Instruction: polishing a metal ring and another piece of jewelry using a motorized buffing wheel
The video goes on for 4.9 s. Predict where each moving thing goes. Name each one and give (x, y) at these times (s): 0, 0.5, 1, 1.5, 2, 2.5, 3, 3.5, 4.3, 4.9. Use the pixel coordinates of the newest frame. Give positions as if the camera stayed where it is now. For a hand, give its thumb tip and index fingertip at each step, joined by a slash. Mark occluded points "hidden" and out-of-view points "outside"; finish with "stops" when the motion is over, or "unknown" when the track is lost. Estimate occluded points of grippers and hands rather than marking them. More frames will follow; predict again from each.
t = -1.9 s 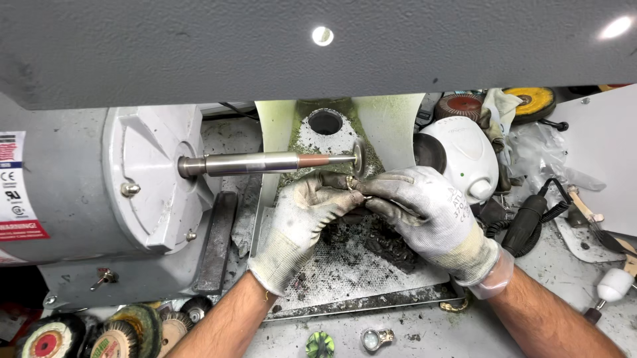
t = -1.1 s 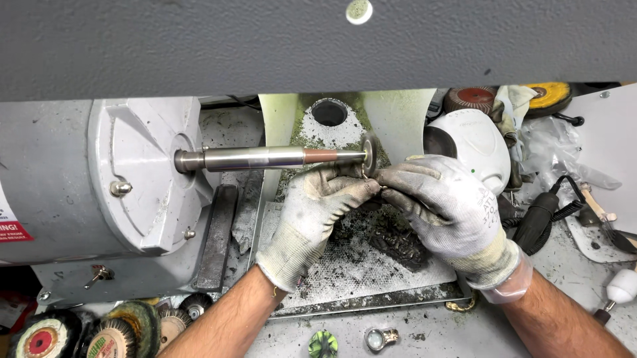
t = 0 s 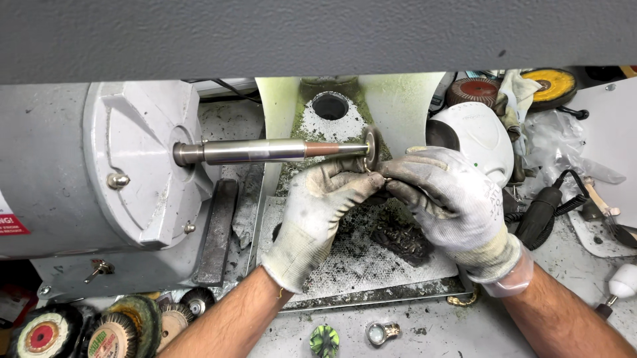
small gold jewelry piece: (371, 172) (376, 186) (373, 215) (368, 197) (354, 188) (353, 180) (358, 180) (359, 175) (360, 174) (363, 180)
left hand: (379, 181)/(380, 166) (382, 206)/(382, 192) (363, 226)/(370, 213) (353, 199)/(348, 184) (328, 199)/(344, 169) (344, 193)/(342, 176) (350, 178)/(345, 178) (349, 174)/(345, 180) (353, 177)/(345, 173) (356, 198)/(337, 193)
right hand: (396, 189)/(388, 169) (395, 210)/(387, 187) (390, 204)/(381, 190) (374, 197)/(375, 186) (359, 190)/(364, 180) (363, 178)/(365, 170) (367, 168)/(366, 162) (366, 163)/(364, 159) (366, 161)/(368, 159) (373, 179)/(375, 170)

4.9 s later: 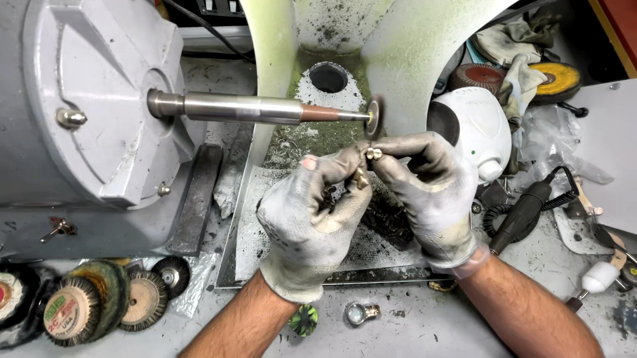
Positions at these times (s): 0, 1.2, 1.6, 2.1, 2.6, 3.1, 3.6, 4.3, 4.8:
small gold jewelry piece: (369, 156) (361, 142) (364, 145) (356, 146) (358, 142) (367, 142) (370, 148) (378, 146) (373, 149)
left hand: (361, 174)/(341, 167) (358, 150)/(352, 144) (361, 152)/(353, 154) (357, 153)/(349, 154) (357, 152)/(345, 151) (364, 151)/(356, 146) (367, 159)/(354, 143) (382, 164)/(366, 157) (375, 162)/(358, 161)
right hand: (379, 157)/(382, 147) (372, 138)/(373, 134) (374, 139)/(375, 132) (376, 137)/(378, 133) (381, 138)/(382, 129) (382, 135)/(385, 125) (378, 133)/(378, 121) (382, 139)/(380, 140) (378, 139)/(372, 140)

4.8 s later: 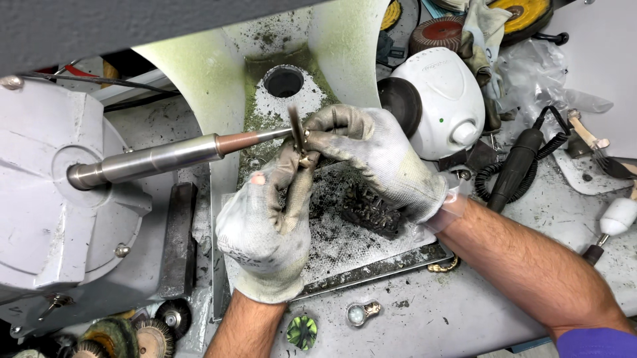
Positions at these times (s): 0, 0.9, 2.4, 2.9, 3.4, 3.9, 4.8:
small gold jewelry piece: (304, 149) (305, 148) (307, 154) (304, 155) (306, 151) (300, 174) (290, 164)
left hand: (306, 163)/(287, 167) (298, 164)/(290, 151) (296, 171)/(294, 154) (288, 175)/(287, 166) (274, 168)/(290, 162) (290, 190)/(280, 189) (280, 169)/(270, 167)
right hand: (308, 138)/(306, 139) (309, 138)/(308, 136) (308, 140)/(306, 138) (306, 143)/(309, 138) (312, 143)/(314, 136) (318, 173)/(323, 161) (307, 166)/(318, 150)

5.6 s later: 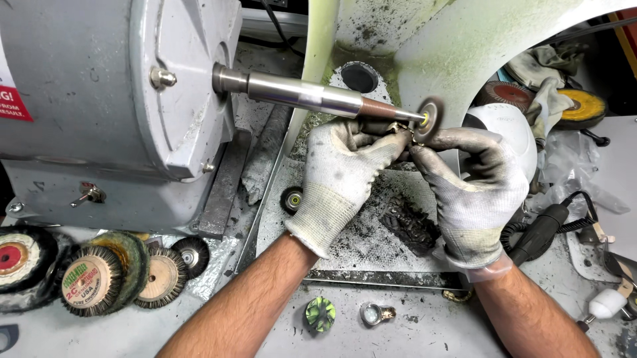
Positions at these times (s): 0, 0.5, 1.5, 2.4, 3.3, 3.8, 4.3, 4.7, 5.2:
small gold jewelry piece: (403, 129) (403, 129) (397, 128) (400, 127) (412, 127) (413, 125) (480, 194) (465, 194) (473, 187)
left hand: (407, 130)/(403, 118) (407, 135)/(402, 119) (406, 136)/(402, 126) (406, 136)/(401, 126) (423, 138)/(408, 127) (423, 134)/(412, 125) (461, 208)/(449, 192) (453, 200)/(434, 197) (451, 199)/(455, 174)
right hand: (421, 142)/(440, 138) (421, 143)/(440, 137) (422, 140)/(441, 136) (425, 138)/(442, 133) (450, 149)/(468, 134) (450, 146)/(469, 133) (500, 203)/(533, 186) (485, 208)/(522, 196) (505, 211)/(532, 195)

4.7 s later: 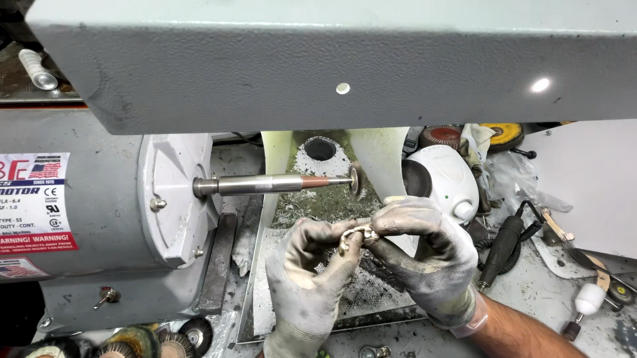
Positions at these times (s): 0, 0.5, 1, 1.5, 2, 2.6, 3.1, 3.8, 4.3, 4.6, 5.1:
small gold jewelry piece: (357, 233) (363, 227) (306, 228) (352, 295) (361, 295) (340, 259) (349, 215) (358, 199) (359, 199) (359, 196) (359, 192)
dark polishing compound block: (380, 271) (380, 271) (383, 258) (361, 230) (360, 223) (374, 222) (383, 261) stops
left hand: (356, 238)/(342, 239) (359, 237)/(357, 220) (290, 233)/(294, 228) (346, 289)/(336, 277) (341, 291)/(336, 287) (326, 257)/(326, 254) (341, 218)/(334, 216) (346, 199)/(337, 193) (346, 199)/(338, 196) (348, 194)/(340, 194) (349, 199)/(342, 201)
right hand: (370, 239)/(383, 227) (379, 239)/(385, 225) (366, 286)/(381, 237) (364, 232)/(363, 220) (351, 227)/(340, 213) (354, 245)/(376, 216) (352, 230)/(355, 206) (366, 200)/(372, 193) (370, 198)/(375, 192) (366, 197)/(373, 188) (363, 191)/(375, 180)

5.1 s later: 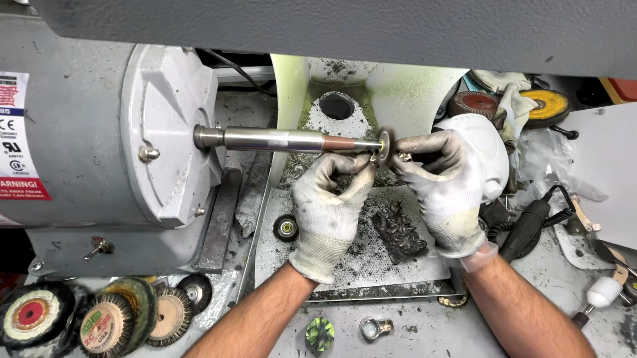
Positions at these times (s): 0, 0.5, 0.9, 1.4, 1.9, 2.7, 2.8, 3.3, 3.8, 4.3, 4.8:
small gold jewelry piece: (390, 157) (396, 155) (397, 153) (388, 162) (390, 161) (400, 158) (404, 159) (404, 156) (401, 174) (425, 221) (422, 225)
left hand: (378, 165)/(369, 166) (372, 170)/(367, 179) (372, 166)/(368, 170) (375, 159)/(368, 159) (382, 153)/(371, 151) (385, 157)/(373, 156) (384, 160)/(371, 157) (381, 162)/(367, 164) (384, 185)/(363, 189) (404, 238)/(383, 234) (414, 245)/(397, 235)
right hand: (394, 156)/(410, 144) (384, 154)/(406, 145) (383, 154)/(405, 145) (388, 168)/(406, 157) (388, 167)/(405, 159) (399, 165)/(412, 154) (396, 163)/(414, 150) (403, 158)/(414, 154) (406, 185)/(427, 170) (423, 239)/(443, 231) (421, 229)/(443, 243)

